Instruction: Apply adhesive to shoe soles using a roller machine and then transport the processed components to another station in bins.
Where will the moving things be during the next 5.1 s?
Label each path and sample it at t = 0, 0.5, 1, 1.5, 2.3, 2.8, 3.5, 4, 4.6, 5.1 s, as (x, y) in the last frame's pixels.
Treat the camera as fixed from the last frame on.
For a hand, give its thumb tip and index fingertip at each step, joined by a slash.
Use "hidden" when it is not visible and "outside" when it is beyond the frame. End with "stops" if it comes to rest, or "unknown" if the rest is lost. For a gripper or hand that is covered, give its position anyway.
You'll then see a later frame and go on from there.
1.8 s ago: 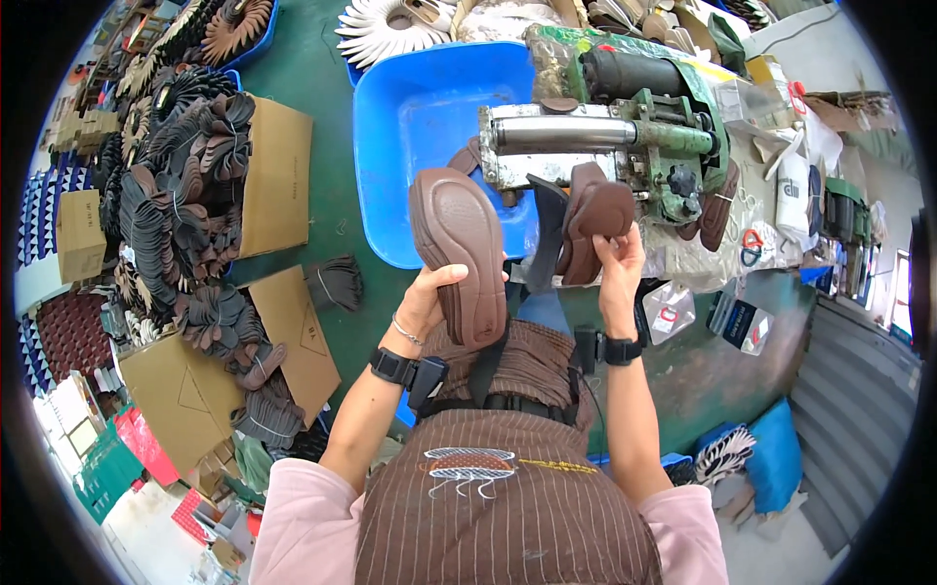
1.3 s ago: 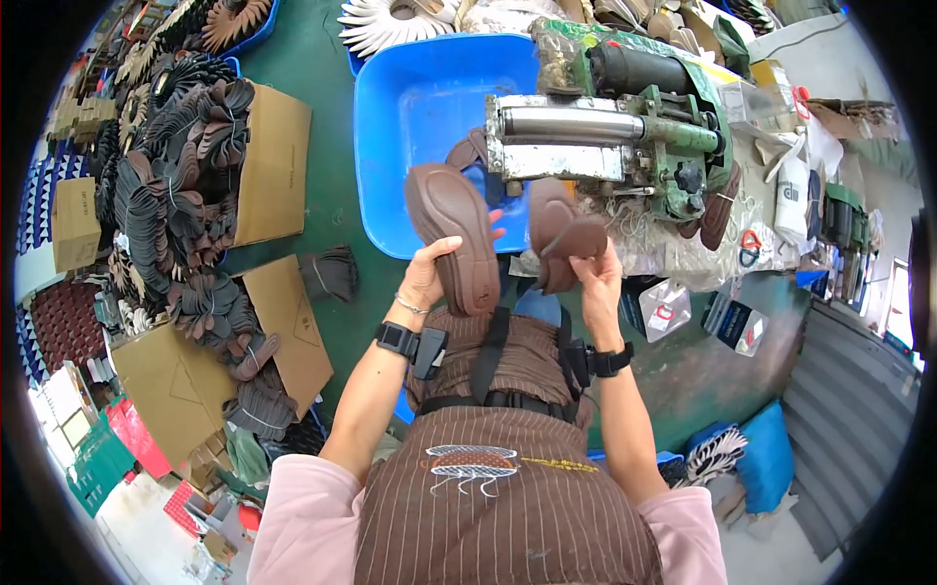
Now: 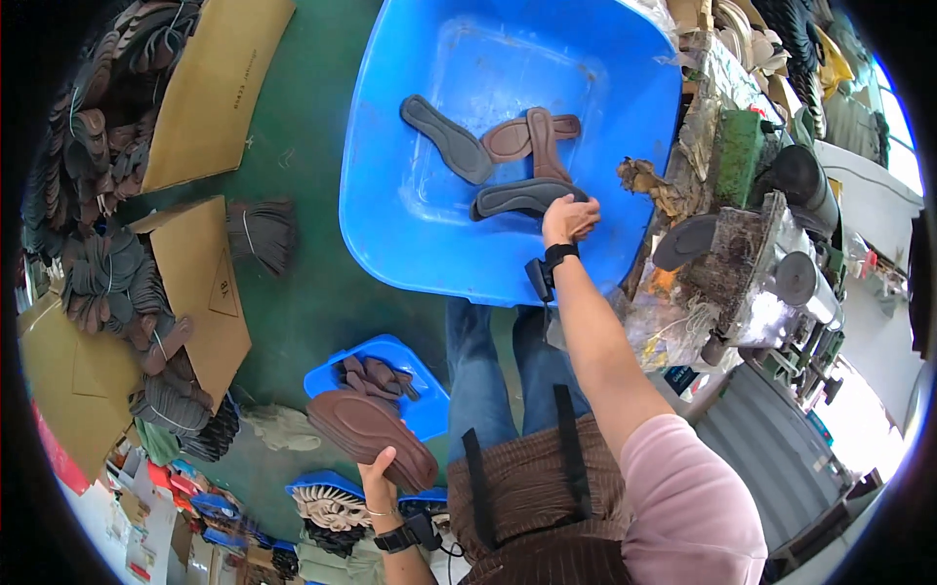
stack of brown insoles: (372, 436) (383, 425) (380, 427) (410, 421) (734, 478) (674, 440) (688, 478) (677, 447) (680, 443) (670, 437)
brown insole with grey underside: (530, 199) (460, 201) (468, 204) (597, 376) (734, 396) (764, 429) (751, 371) (737, 379) (771, 354) (789, 332)
left hand: (391, 449)/(374, 422) (410, 440)/(389, 409) (411, 441)/(396, 411) (457, 458)/(439, 385) (726, 516)/(748, 427) (697, 462)/(703, 397) (708, 492)/(715, 431) (704, 462)/(699, 410) (710, 448)/(703, 401) (710, 435)/(689, 388)
right hand: (570, 196)/(588, 196) (506, 194)/(503, 199) (505, 227)/(506, 218) (605, 396)/(620, 361) (725, 386)/(705, 375) (733, 433)/(741, 412) (754, 358)/(745, 345) (742, 363)/(743, 348) (748, 363)/(741, 351) (730, 366)/(715, 362)

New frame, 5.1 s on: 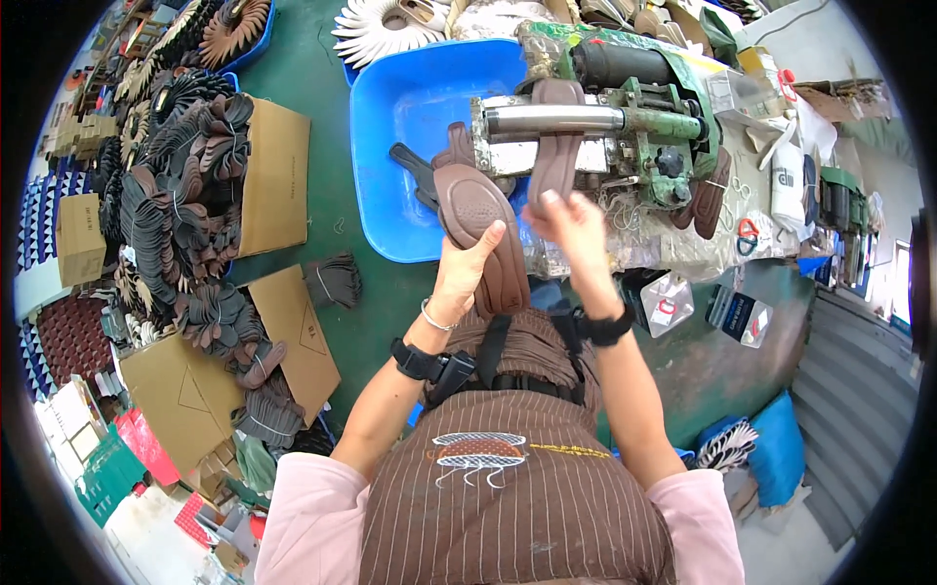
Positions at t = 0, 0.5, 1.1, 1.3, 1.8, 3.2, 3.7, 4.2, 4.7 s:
stack of brown insoles: (482, 234) (479, 246) (510, 263) (506, 218) (468, 220) hidden hidden hidden hidden
tied bundle of brown insoles: (709, 193) (709, 193) (709, 193) (709, 193) (709, 193) (709, 193) (681, 176) (759, 229) (766, 244)
left hand: (498, 220)/(494, 209) (470, 211)/(490, 215) (517, 260)/(542, 264) (535, 263)/(515, 222) (488, 253)/(483, 201) (467, 236)/(462, 198) (641, 286)/(631, 249) (761, 242)/(744, 219) (756, 290)/(737, 251)
right hand: (544, 194)/(542, 200) (518, 231)/(518, 223) (531, 245)/(561, 187) (519, 256)/(523, 232) (566, 186)/(560, 183) (659, 237)/(659, 232) (699, 182)/(697, 185) (753, 266)/(760, 243) (779, 279)/(772, 247)

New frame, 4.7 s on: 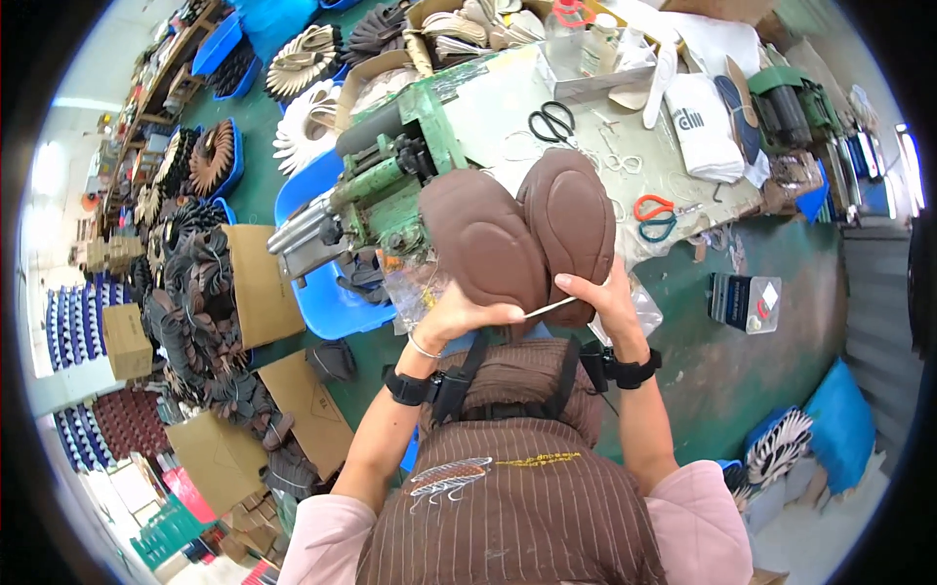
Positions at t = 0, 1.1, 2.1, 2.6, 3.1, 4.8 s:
tied bundle of brown insoles: (520, 241) (508, 278) (496, 252) (441, 257) (299, 328) hidden
small stack of brown insoles: hidden hidden (564, 275) (490, 416) (435, 237) (260, 313)
left hand: (511, 307)/(505, 263) (557, 330)/(504, 255) (509, 294)/(479, 262) (479, 286)/(450, 257) (334, 344)/(276, 346) (264, 333)/(265, 313)
right hand: (564, 277)/(570, 233) (524, 323)/(553, 251) (546, 310)/(578, 260) (494, 371)/(485, 338) (461, 272)/(463, 230) (280, 334)/(292, 314)

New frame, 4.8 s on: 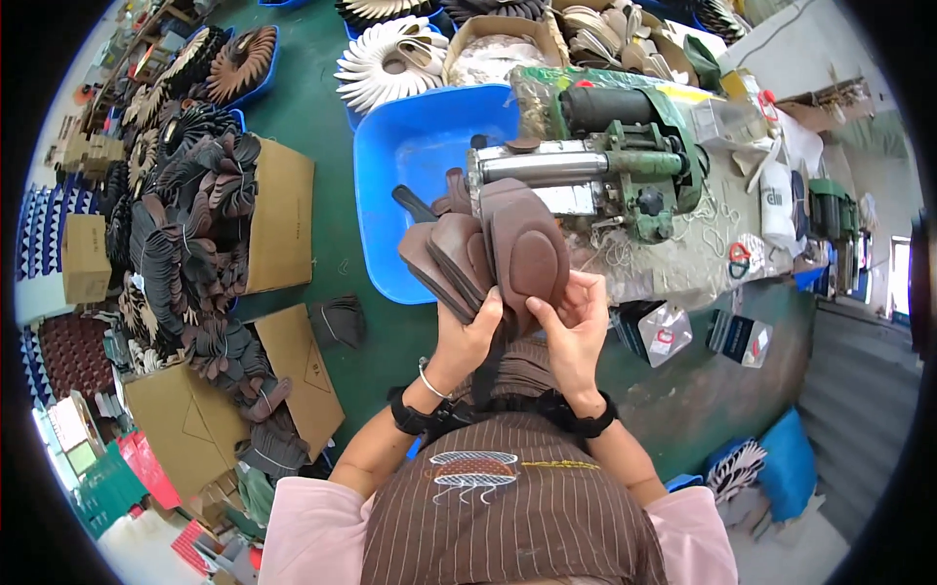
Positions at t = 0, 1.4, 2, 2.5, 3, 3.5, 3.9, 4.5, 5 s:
small stack of brown insoles: (483, 260) (453, 270) (455, 261) (471, 261) (480, 261) hidden hidden hidden hidden
left hand: (494, 292)/(490, 262) (462, 268)/(455, 244) (472, 250)/(461, 233) (474, 243)/(470, 230) (488, 251)/(493, 241) (440, 264)/(433, 248) (381, 319)/(369, 304) (404, 406)/(395, 396) (372, 292)/(350, 284)
right hand: (533, 298)/(560, 275) (533, 230)/(516, 233) (502, 267)/(498, 261) (505, 268)/(504, 267) (509, 276)/(497, 268) (559, 247)/(556, 250) (582, 230)/(589, 220) (557, 227)/(555, 223) (487, 144)/(518, 147)

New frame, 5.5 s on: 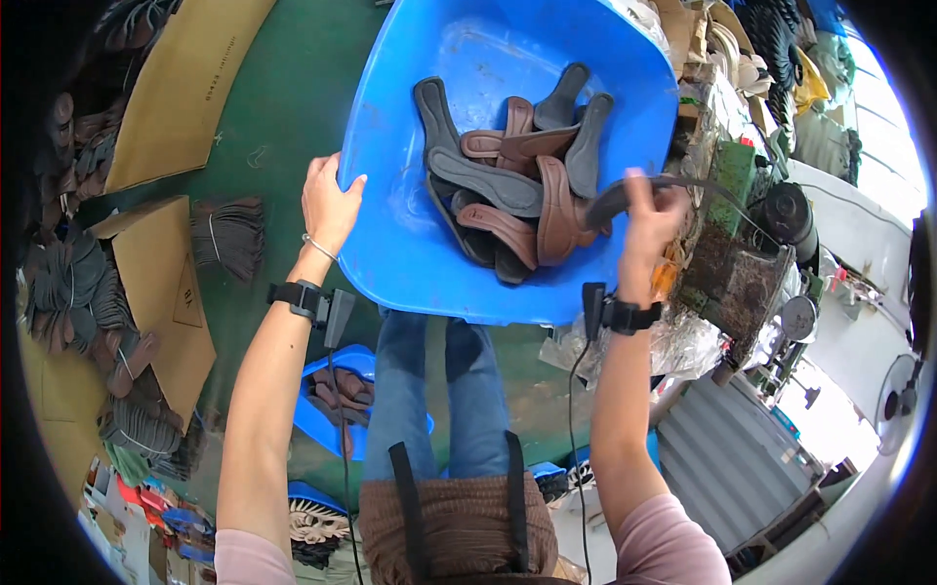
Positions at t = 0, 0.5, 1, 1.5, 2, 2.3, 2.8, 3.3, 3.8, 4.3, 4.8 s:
large blue plastic bin: (508, 158) (511, 155) (460, 204) (296, 399) (415, 483) (504, 445) (561, 419) (568, 383) (559, 396) (519, 463) (461, 536)
bright blue plastic bin: (344, 402) (344, 402) (344, 402) (344, 402) (344, 402) (344, 402) (344, 402) (348, 405) (348, 434) (340, 542) outside
left hand: (358, 177)/(341, 149) (361, 176)/(344, 171) (338, 338)/(333, 314) (353, 569)/(322, 554) (513, 553)/(499, 544) (555, 537)/(548, 525) (558, 488)/(558, 479) (550, 472)/(552, 463) (562, 489)/(563, 481) (571, 535)/(569, 527) (523, 561)/(519, 556)
right hand: (633, 171)/(657, 178) (565, 268)/(575, 271) (577, 276)/(604, 270) (461, 232)/(455, 219) (344, 450)/(331, 429) (370, 443)/(370, 431) (329, 343)/(317, 325) (304, 345)/(290, 318) (336, 369)/(330, 367) (340, 490)/(328, 478) outside

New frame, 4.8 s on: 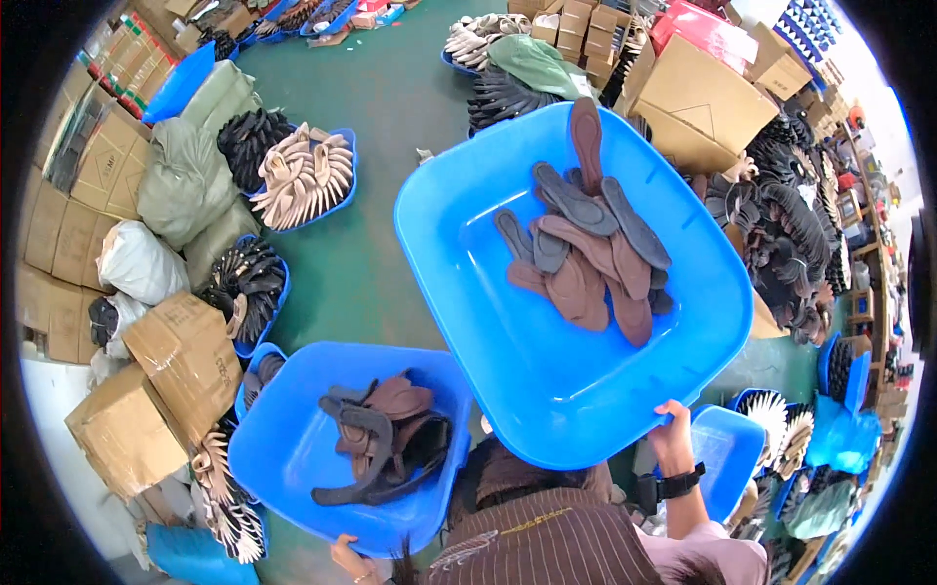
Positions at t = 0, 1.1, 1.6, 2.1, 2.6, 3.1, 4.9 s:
large blue plastic bin: (356, 443) (272, 124) (291, 54) (290, 25) (276, 5) (249, 14) (159, 75)
bright blue plastic bin: (574, 281) (342, 16) outside outside outside outside (178, 40)
left hand: (350, 538)/(345, 529) (238, 171)/(239, 168) (265, 78)/(265, 77) (271, 40)/(271, 40) (263, 16)/(263, 16) (245, 21)/(245, 22) (160, 75)/(160, 75)
right hand: (658, 407)/(658, 396) (453, 85)/(459, 90) (432, 18)/(436, 23) outside outside outside (192, 35)/(193, 34)

